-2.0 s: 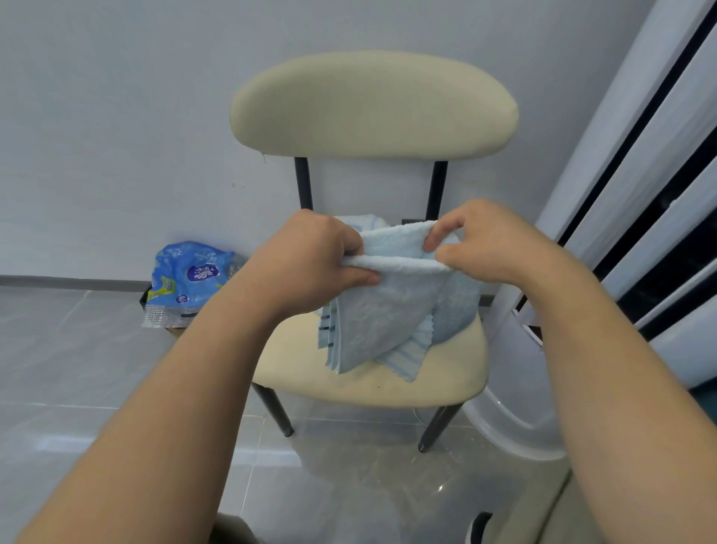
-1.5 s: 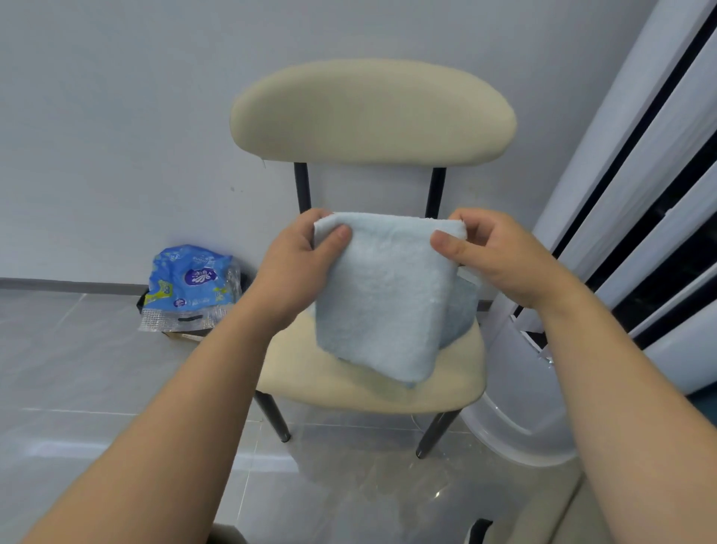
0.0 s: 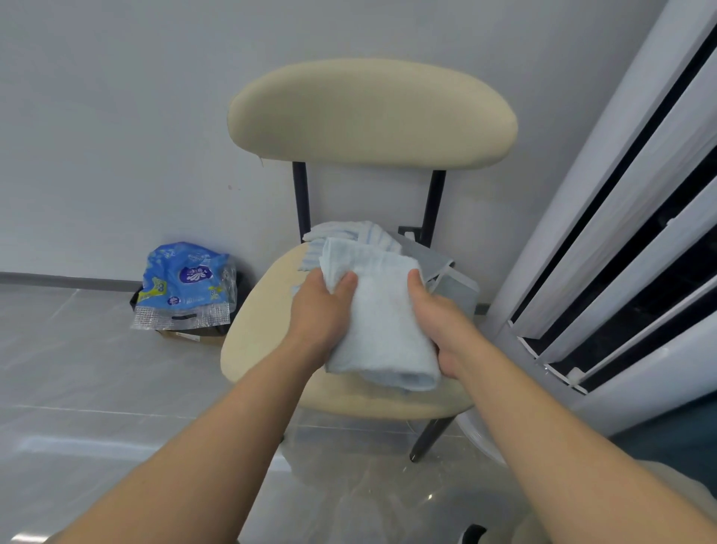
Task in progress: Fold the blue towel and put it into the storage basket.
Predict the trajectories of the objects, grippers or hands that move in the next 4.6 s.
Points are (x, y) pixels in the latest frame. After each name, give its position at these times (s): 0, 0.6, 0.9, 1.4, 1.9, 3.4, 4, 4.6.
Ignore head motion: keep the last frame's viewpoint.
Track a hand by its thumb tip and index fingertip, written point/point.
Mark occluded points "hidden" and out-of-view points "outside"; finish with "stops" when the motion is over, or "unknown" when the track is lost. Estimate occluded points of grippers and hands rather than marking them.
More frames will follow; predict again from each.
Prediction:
plain light blue towel: (379, 316) (376, 318) (376, 313) (359, 299) (269, 201) hidden outside outside
left hand: (350, 269)/(346, 275) (362, 294)/(363, 311) (348, 282)/(345, 290) (331, 284)/(331, 291) (233, 208)/(239, 223) unknown
right hand: (407, 269)/(396, 300) (409, 283)/(418, 298) (407, 283)/(412, 294) (393, 277)/(400, 283) (329, 195)/(342, 202) outside outside outside

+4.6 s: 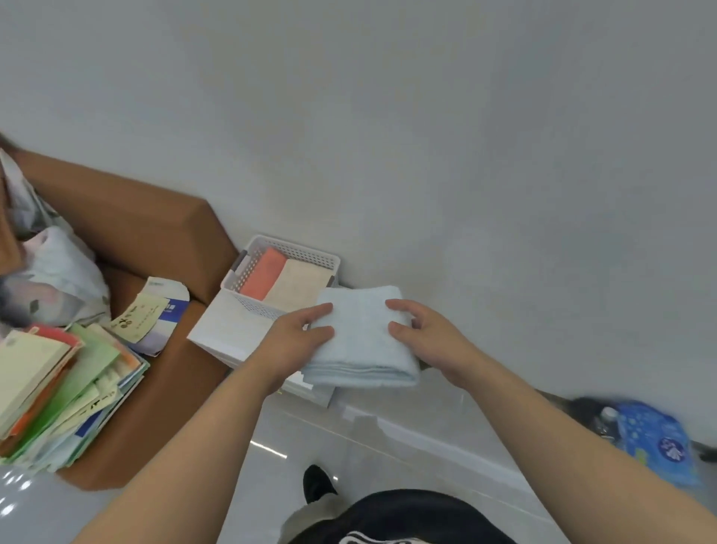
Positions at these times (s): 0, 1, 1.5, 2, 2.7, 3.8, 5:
plain light blue towel: (361, 335) (292, 262) (293, 271) (295, 283) (283, 244) hidden hidden
left hand: (330, 323)/(331, 302) (269, 280)/(286, 260) (277, 293)/(292, 271) (277, 295)/(297, 267) (291, 262)/(304, 267) outside outside
right hand: (391, 322)/(387, 301) (306, 283)/(316, 256) (307, 297)/(320, 268) (312, 292)/(320, 269) (336, 279)/(326, 282) outside unknown

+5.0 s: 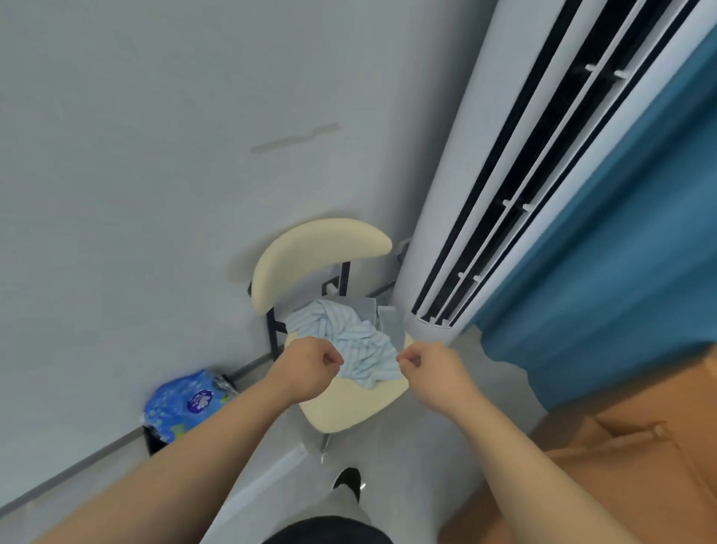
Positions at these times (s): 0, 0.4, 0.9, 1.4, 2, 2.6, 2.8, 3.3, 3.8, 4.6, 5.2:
blue striped towel: (347, 340) (347, 340) (347, 340) (347, 340) (348, 343) (350, 330) (357, 323) (367, 328) (373, 323) (376, 344) (375, 331)
left hand: (332, 363)/(340, 362) (383, 304)/(389, 309) (403, 322)/(406, 320) (368, 355)/(369, 351) (372, 366)/(370, 369) (375, 351)/(372, 349) (363, 355)/(362, 344) (390, 337)/(389, 335) (358, 355)/(354, 344) (367, 358)/(365, 340) (357, 354)/(357, 346)
right hand: (408, 361)/(402, 369) (446, 306)/(436, 308) (424, 308)/(415, 311) (387, 336)/(381, 335) (396, 351)/(391, 346) (388, 341)/(388, 345) (398, 322)/(399, 325) (398, 353)/(391, 333) (410, 311)/(413, 316) (398, 341)/(399, 341) (422, 295)/(421, 311)

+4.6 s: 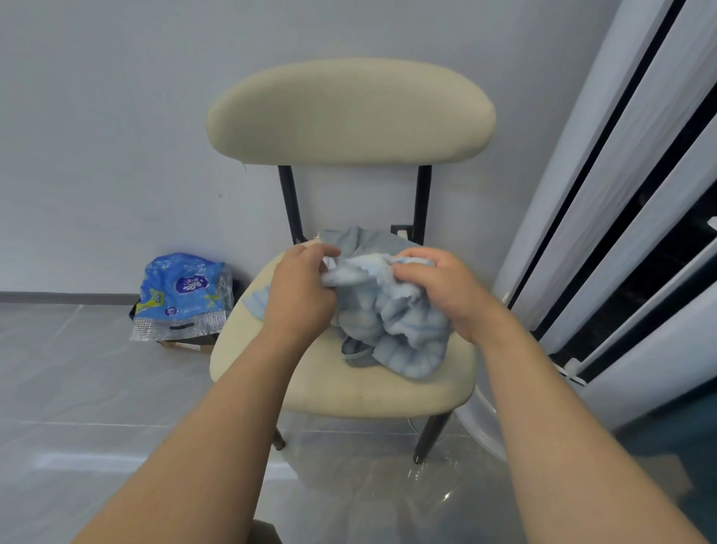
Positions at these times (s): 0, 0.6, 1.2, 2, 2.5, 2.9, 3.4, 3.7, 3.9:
blue striped towel: (387, 308) (396, 286) (376, 311) (395, 284) (395, 286) (402, 297) (402, 299) (400, 306) (398, 304)
left hand: (318, 284)/(336, 254) (300, 263)/(309, 251) (350, 255)/(337, 248) (340, 241)/(337, 263) (324, 262)/(351, 262) (348, 261)/(361, 247) (402, 283)/(393, 269) (412, 287)/(400, 266) (389, 271)/(388, 268)
right hand: (384, 273)/(391, 281) (506, 218)/(485, 250) (388, 272)/(381, 275) (453, 225)/(445, 246) (459, 232)/(458, 240) (424, 261)/(434, 249) (414, 240)/(410, 242) (412, 233)/(401, 240) (412, 233)/(396, 233)

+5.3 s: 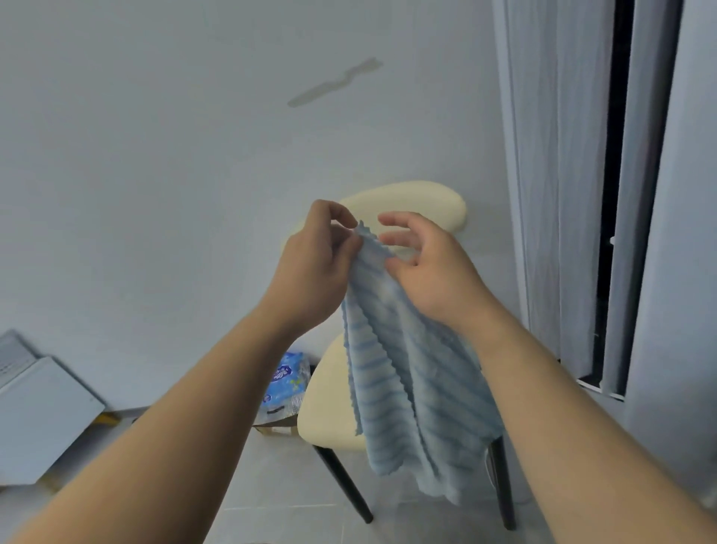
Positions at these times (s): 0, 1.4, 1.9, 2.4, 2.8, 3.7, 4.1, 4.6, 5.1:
blue striped towel: (412, 370) (439, 375) (445, 366) (439, 359) (436, 355) (426, 357) (416, 353) (397, 343) (371, 342)
left hand: (352, 236)/(350, 225) (402, 313)/(395, 299) (383, 361)/(394, 366) (341, 364)/(334, 367) (323, 353)/(335, 344) (303, 345)/(305, 336) (287, 333)/(288, 321) (261, 311)/(260, 317) (227, 283)/(235, 288)
right hand: (390, 255)/(380, 218) (402, 240)/(401, 249) (439, 223)/(437, 232) (493, 216)/(489, 228) (512, 220)/(508, 227) (524, 231)/(520, 234) (520, 231)/(516, 230) (506, 219)/(507, 229) (490, 224)/(491, 231)

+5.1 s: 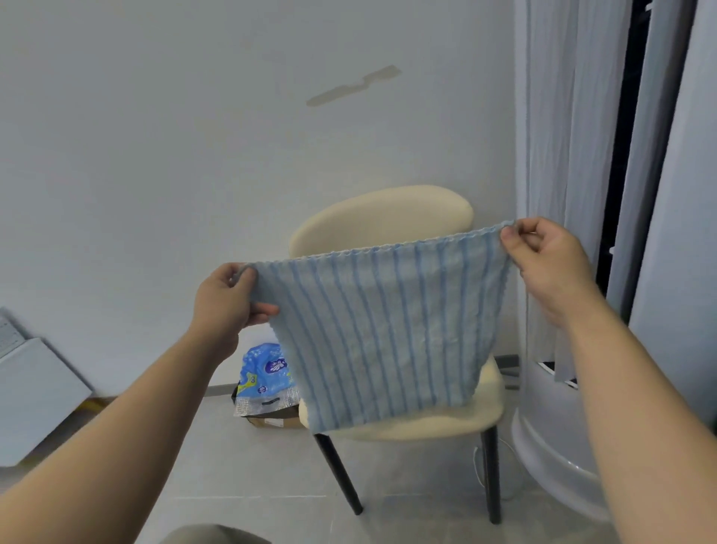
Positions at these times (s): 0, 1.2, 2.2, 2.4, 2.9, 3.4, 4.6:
blue striped towel: (387, 331) (342, 343) (352, 325) (360, 354) (361, 318) (343, 338) (362, 317)
left hand: (251, 269)/(257, 274) (220, 267)/(216, 265) (217, 251)/(216, 264) (205, 264)/(213, 273) (202, 266)/(217, 274) (214, 272)/(224, 276) (242, 282)/(246, 285)
right hand: (503, 227)/(505, 233) (453, 238)/(452, 230) (479, 208)/(477, 221) (485, 209)/(484, 222) (449, 218)/(445, 232) (478, 243)/(473, 245) (461, 229)/(463, 235)

